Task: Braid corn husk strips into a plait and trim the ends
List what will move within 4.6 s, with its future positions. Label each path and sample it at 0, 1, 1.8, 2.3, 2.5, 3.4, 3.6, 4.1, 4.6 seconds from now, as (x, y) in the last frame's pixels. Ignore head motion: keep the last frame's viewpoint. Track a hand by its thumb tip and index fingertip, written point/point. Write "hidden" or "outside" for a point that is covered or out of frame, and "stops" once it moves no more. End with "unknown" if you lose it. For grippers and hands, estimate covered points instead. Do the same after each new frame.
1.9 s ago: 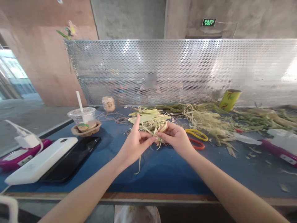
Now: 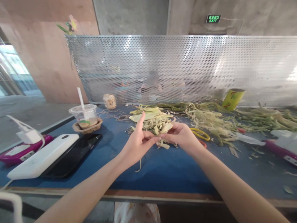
corn husk braid: (160, 136) (157, 142) (158, 142) (159, 141) (159, 141) (159, 143) (158, 144) (158, 140) (157, 138)
left hand: (160, 136)/(142, 112) (162, 142)/(149, 114) (158, 138)/(149, 114) (154, 145)/(152, 112) (155, 144)/(151, 111) (157, 147)/(151, 113) (155, 145)/(150, 112) (156, 142)/(142, 107) (154, 141)/(139, 106)
right hand: (159, 137)/(163, 136) (165, 139)/(156, 145) (166, 140)/(163, 144) (164, 139)/(163, 142) (164, 140)/(166, 143) (160, 144)/(164, 138) (161, 145)/(165, 142) (159, 145)/(152, 134) (165, 134)/(162, 131)

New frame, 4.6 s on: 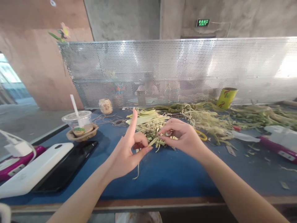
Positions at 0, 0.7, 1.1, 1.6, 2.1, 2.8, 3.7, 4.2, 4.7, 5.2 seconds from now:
corn husk braid: (154, 142) (158, 141) (159, 141) (155, 139) (155, 139) (147, 138) (151, 139) (154, 141) (152, 145) (153, 141)
left hand: (151, 146)/(133, 110) (153, 140)/(133, 113) (153, 139)/(136, 113) (155, 142)/(135, 114) (152, 140)/(130, 112) (142, 135)/(134, 112) (152, 139)/(132, 112) (156, 148)/(128, 111) (163, 154)/(129, 120) (152, 138)/(126, 112)
right hand: (161, 137)/(159, 135) (165, 133)/(164, 120) (164, 133)/(163, 115) (154, 145)/(149, 131) (153, 144)/(154, 143) (155, 142)/(151, 139) (160, 135)/(156, 125) (153, 144)/(157, 145) (150, 144)/(153, 146) (150, 142)/(157, 143)

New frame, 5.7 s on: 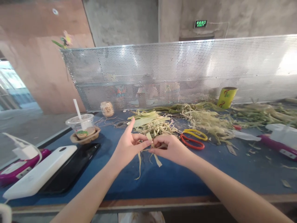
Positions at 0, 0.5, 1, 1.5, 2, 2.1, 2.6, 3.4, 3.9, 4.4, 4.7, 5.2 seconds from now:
left hand: (150, 138)/(131, 118) (149, 136)/(131, 120) (149, 139)/(139, 119) (151, 141)/(139, 118) (148, 139)/(137, 118) (148, 139)/(137, 118) (149, 138)/(140, 120) (152, 141)/(143, 121) (153, 138)/(145, 125) (153, 141)/(146, 124) (151, 138)/(145, 128) (151, 137)/(145, 130)
right hand: (149, 151)/(157, 152) (150, 145)/(156, 151) (151, 143)/(156, 147) (152, 143)/(151, 146) (151, 145)/(154, 144) (153, 141)/(154, 146) (151, 146)/(149, 145) (152, 144)/(151, 141) (154, 143)/(153, 140) (155, 142)/(154, 133) (155, 146)/(150, 144) (156, 143)/(153, 146)

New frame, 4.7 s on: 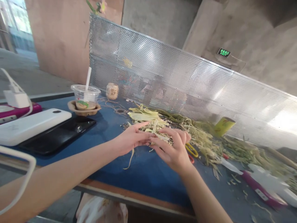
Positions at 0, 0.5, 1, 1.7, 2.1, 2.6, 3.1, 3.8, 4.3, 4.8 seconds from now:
corn husk braid: (153, 134) (153, 136) (155, 135) (151, 135) (153, 137) (154, 138) (155, 137) (158, 136) (157, 137) (160, 136)
left hand: (154, 134)/(148, 123) (155, 134)/(147, 125) (155, 135)/(141, 111) (155, 133)/(147, 123) (155, 134)/(152, 133) (155, 136)/(146, 127) (157, 137)/(142, 116) (158, 137)/(146, 117) (159, 135)/(151, 118) (160, 136)/(153, 115)
right hand: (155, 143)/(153, 140) (157, 141)/(153, 143) (161, 137)/(159, 137) (160, 140)/(152, 135) (159, 146)/(154, 144) (162, 145)/(155, 143) (158, 140)/(158, 140) (159, 136)/(159, 136) (161, 142)/(159, 141) (164, 138)/(164, 141)

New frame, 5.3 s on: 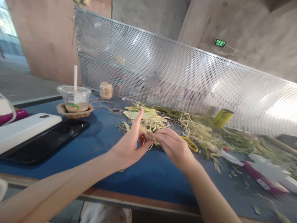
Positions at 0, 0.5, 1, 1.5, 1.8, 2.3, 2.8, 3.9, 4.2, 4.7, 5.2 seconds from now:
corn husk braid: (150, 136) (151, 131) (150, 133) (151, 133) (153, 130) (154, 135) (153, 137) (149, 139) (150, 139) (151, 141) (153, 138)
left hand: (153, 140)/(142, 110) (149, 134)/(136, 103) (151, 133)/(140, 108) (151, 136)/(146, 106) (151, 133)/(144, 103) (151, 137)/(141, 103) (155, 137)/(141, 105) (151, 135)/(140, 114) (152, 141)/(143, 112) (151, 146)/(147, 112) (151, 144)/(151, 108)
right hand: (160, 141)/(149, 135) (156, 136)/(150, 133) (157, 138)/(148, 133) (157, 137)/(151, 132) (157, 136)/(150, 125) (158, 132)/(160, 135) (157, 138)/(155, 139) (158, 145)/(148, 133) (159, 144)/(152, 131) (160, 146)/(150, 133) (160, 144)/(156, 126)

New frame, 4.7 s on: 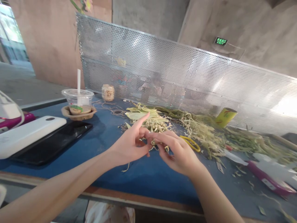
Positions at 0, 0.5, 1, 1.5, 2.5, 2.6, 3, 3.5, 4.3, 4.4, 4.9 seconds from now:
corn husk braid: (153, 141) (154, 138) (156, 136) (158, 134) (156, 137) stops
left hand: (153, 146)/(148, 112) (152, 144)/(151, 109) (153, 140)/(129, 97) (155, 137)/(137, 99) (152, 140)/(146, 108) (154, 140)/(145, 108) (156, 138)/(145, 109) (152, 128)/(131, 100) (155, 137)/(144, 109) (154, 138)/(145, 108) (155, 140)/(141, 111)
right hand: (162, 146)/(151, 133) (162, 144)/(157, 126) (163, 133)/(153, 129) (159, 138)/(157, 128) (157, 137)/(157, 135) (158, 136)/(157, 134) (159, 133)/(157, 134) (156, 136)/(154, 138) (152, 140)/(154, 136) (152, 139)/(154, 138) (158, 134)/(155, 136)

